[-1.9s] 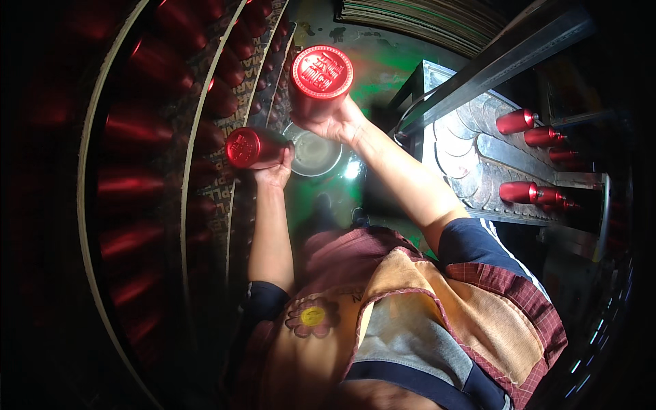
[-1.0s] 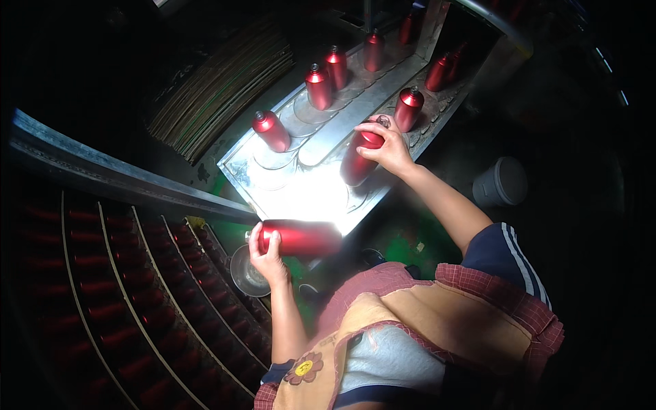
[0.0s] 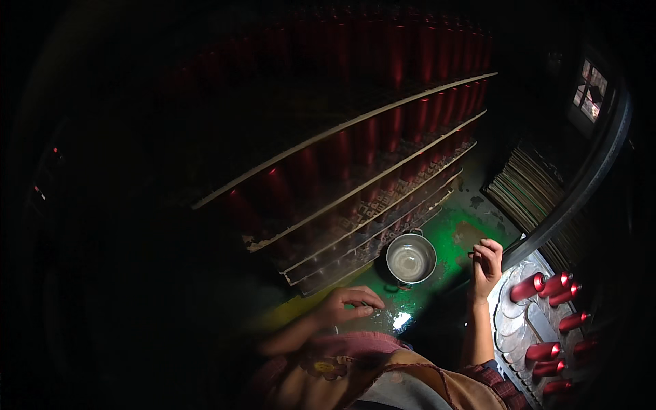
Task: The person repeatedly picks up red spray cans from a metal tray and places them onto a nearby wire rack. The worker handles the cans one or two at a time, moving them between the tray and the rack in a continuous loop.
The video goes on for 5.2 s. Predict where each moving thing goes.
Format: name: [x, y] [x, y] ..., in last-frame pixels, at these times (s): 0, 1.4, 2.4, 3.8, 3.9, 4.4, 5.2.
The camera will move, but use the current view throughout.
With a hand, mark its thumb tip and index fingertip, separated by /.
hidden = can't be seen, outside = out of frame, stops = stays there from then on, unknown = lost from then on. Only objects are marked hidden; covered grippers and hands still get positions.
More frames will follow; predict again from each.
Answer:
red metal can: hidden [321, 37] [479, 202] [549, 395] [548, 394] [556, 395] hidden
red metal can: hidden [152, 120] [430, 204] [535, 336] [549, 341] [559, 352] [564, 385]
left hand: [369, 314]/[380, 308] [125, 130]/[112, 116] [409, 211]/[425, 216] [515, 289]/[516, 280] [527, 300]/[531, 291] [527, 351]/[534, 345] [499, 405]/[500, 400]
right hand: [475, 255]/[476, 249] [325, 31]/[319, 6] [487, 203]/[470, 198] [547, 390]/[555, 387] [547, 388]/[555, 385] [544, 408]/[551, 403] [538, 352]/[546, 350]

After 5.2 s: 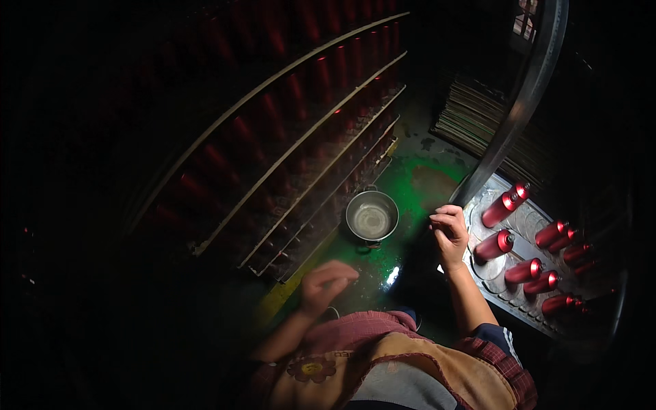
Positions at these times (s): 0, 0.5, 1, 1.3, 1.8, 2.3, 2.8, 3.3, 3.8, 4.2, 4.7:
red metal can: hidden hidden [229, 53] [231, 57] [265, 67] [367, 118] [402, 132] [437, 241] [524, 300] [531, 299] [550, 313]
red metal can: hidden hidden [157, 106] [151, 107] [136, 233] [286, 201] [342, 158] [337, 195] [405, 202] [521, 201] [497, 220]
left hand: [344, 279]/[353, 277] [118, 136]/[115, 126] [161, 90]/[153, 84] [153, 99]/[144, 92] [97, 227]/[94, 212] [276, 172]/[290, 163] [346, 154]/[359, 149] [341, 183]/[358, 186] [412, 167]/[426, 171] [529, 197]/[534, 185] [508, 215]/[514, 207]
right hand: [433, 227]/[432, 220] [239, 53]/[230, 38] [222, 52]/[217, 39] [224, 52]/[218, 39] [265, 45]/[275, 26] [374, 118]/[369, 120] [404, 129]/[390, 130] [468, 234]/[462, 227] [528, 296]/[540, 292] [528, 296]/[536, 289] [549, 320]/[560, 312]

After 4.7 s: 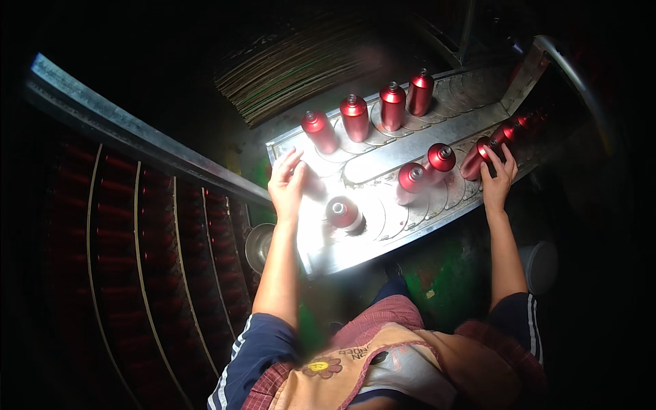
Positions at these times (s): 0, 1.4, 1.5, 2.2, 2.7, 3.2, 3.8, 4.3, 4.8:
red metal can: hidden [92, 327] [92, 326] [83, 336] [151, 237] [197, 202] [254, 256] [326, 228] [381, 212]
red metal can: hidden [103, 359] [103, 358] outside [159, 371] [187, 318] [205, 255] [256, 283] [320, 202]
left hand: [303, 168]/[299, 155] [94, 353]/[87, 353] [94, 352]/[88, 352] outside [145, 379]/[135, 360] [182, 306]/[182, 293] [215, 253]/[220, 242] [231, 266]/[243, 259] [333, 205]/[328, 195]
right hand: [485, 166]/[486, 148] [88, 336]/[81, 330] [89, 335]/[81, 330] [79, 335]/[66, 325] [152, 225]/[153, 220] [201, 200]/[198, 206] [253, 226]/[244, 227] [331, 215]/[334, 187] [367, 226]/[362, 214]

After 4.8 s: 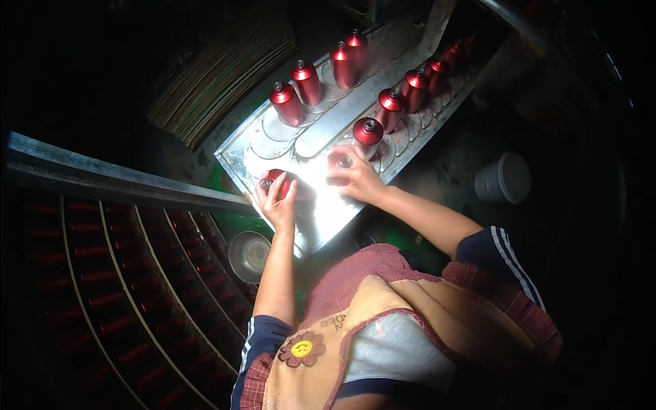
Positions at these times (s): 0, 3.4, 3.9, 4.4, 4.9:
red metal can: hidden [402, 26] [336, 25] outside outside
red metal can: hidden [411, 1] [325, 66] [390, 84] outside
left hand: [292, 185]/[283, 176] [150, 278]/[100, 273] [245, 184]/[249, 153] [299, 193]/[288, 162] [439, 12]/[419, 6]
right hand: [333, 187]/[326, 177] outside [329, 12]/[319, 25] outside outside

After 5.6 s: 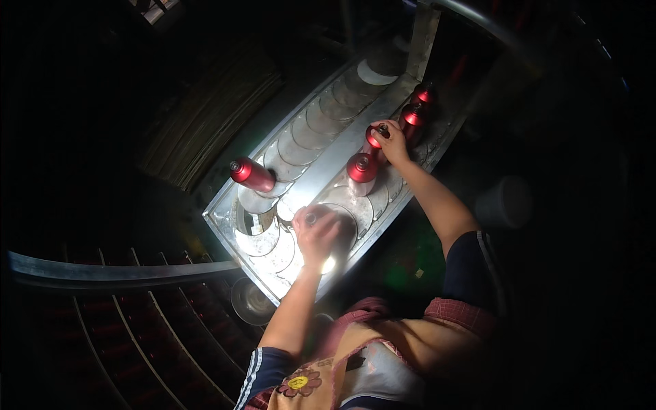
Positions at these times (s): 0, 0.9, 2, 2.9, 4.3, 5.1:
red metal can: [323, 225] [311, 391] hidden hidden hidden hidden
red metal can: hidden hidden [88, 389] [160, 321] [181, 365] hidden
red metal can: hidden hidden hidden [196, 340] [193, 360] hidden
left hand: [335, 228]/[331, 217] outside unknown
right hand: [370, 136]/[372, 127] [170, 343]/[149, 347] [74, 338]/[65, 325] [179, 281]/[177, 300] [182, 327]/[169, 329] [90, 322]/[84, 317]

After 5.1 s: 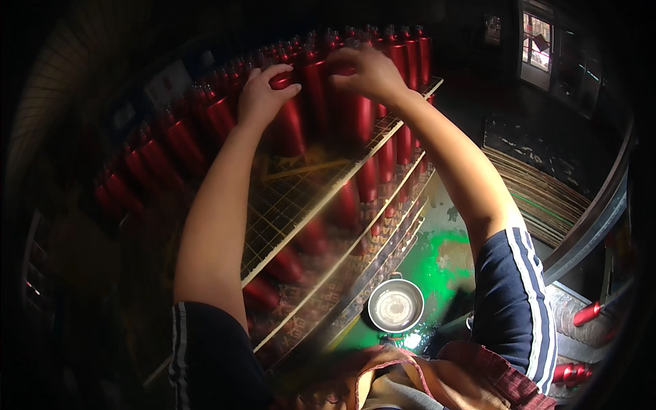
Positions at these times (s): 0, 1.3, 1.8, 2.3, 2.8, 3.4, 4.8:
red metal can: [351, 102] [507, 327] [553, 382] [568, 385] hidden hidden hidden
red metal can: [285, 113] [349, 262] [504, 365] [544, 371] [544, 371] hidden hidden
red metal can: hidden hidden hidden hidden hidden [327, 62] [436, 217]
red metal can: hidden hidden hidden hidden hidden [177, 109] [361, 233]
left hand: [295, 88]/[288, 70] [359, 264]/[375, 262] [509, 350]/[514, 337] [526, 379]/[536, 375] [302, 379]/[313, 367] [203, 77]/[199, 48] [357, 236]/[376, 242]
right hand: [338, 80]/[337, 59] [480, 278]/[467, 272] [547, 377]/[556, 373] [556, 381]/[565, 375] [470, 301]/[469, 289] [299, 45]/[300, 21] [443, 219]/[424, 215]

